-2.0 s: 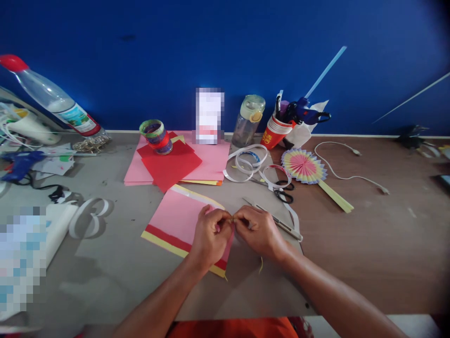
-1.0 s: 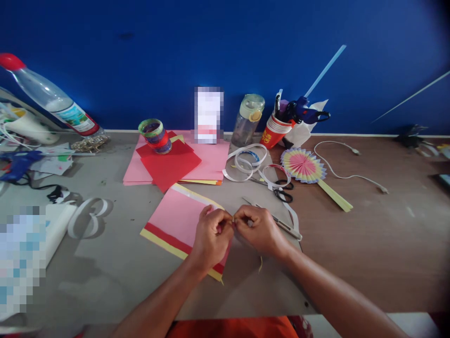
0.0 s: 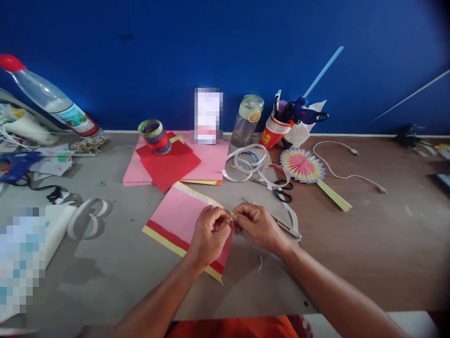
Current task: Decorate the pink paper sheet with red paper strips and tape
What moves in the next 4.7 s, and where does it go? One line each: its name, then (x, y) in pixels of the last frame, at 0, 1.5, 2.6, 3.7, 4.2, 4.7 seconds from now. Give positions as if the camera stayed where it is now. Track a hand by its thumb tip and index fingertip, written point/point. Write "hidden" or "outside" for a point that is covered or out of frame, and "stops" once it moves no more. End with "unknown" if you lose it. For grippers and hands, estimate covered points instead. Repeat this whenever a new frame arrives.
left hand: (226, 221)/(228, 228) (226, 217)/(231, 222) (227, 219)/(228, 225) (225, 219)/(225, 224) (222, 219)/(222, 224) (219, 217)/(220, 221)

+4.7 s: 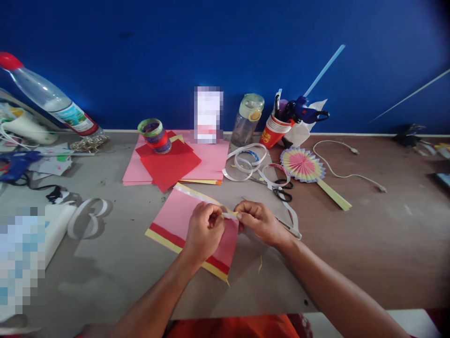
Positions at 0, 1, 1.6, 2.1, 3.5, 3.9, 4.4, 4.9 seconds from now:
pink paper sheet with red and yellow strips: (195, 228) (211, 245) (211, 249) (212, 248) stops
white tape backing strip: (202, 199) (209, 215) (198, 218) (197, 219) (200, 216) stops
left hand: (220, 216)/(221, 221) (191, 217)/(195, 221) (174, 222)/(177, 226) stops
right hand: (236, 217)/(237, 221) (248, 214)/(249, 219) (253, 215)/(253, 218) (249, 210)/(248, 209) (232, 226)/(220, 218) (234, 224)/(220, 216) (238, 222)/(223, 219) (241, 220)/(227, 218)

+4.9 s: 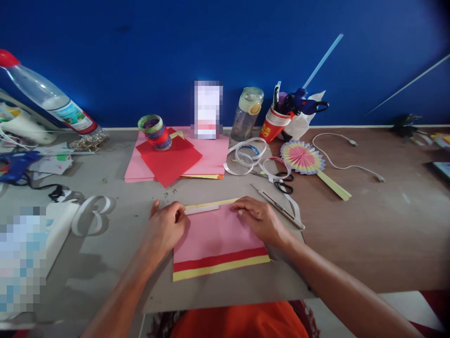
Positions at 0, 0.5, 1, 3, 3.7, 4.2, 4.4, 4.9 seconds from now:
white tape backing strip: (202, 209) (202, 210) (201, 210) (109, 204) (124, 211) stops
left hand: (180, 216)/(182, 218) (180, 216)/(182, 219) (177, 217)/(178, 219) (53, 225)/(52, 221) (151, 217)/(152, 215) (205, 261)/(213, 249) stops
right hand: (244, 212)/(230, 210) (229, 218)/(221, 212) (229, 216)/(221, 212) (230, 217)/(220, 214) (228, 222)/(221, 213) (229, 222)/(220, 215) (230, 221)/(221, 217) (240, 211)/(226, 207)

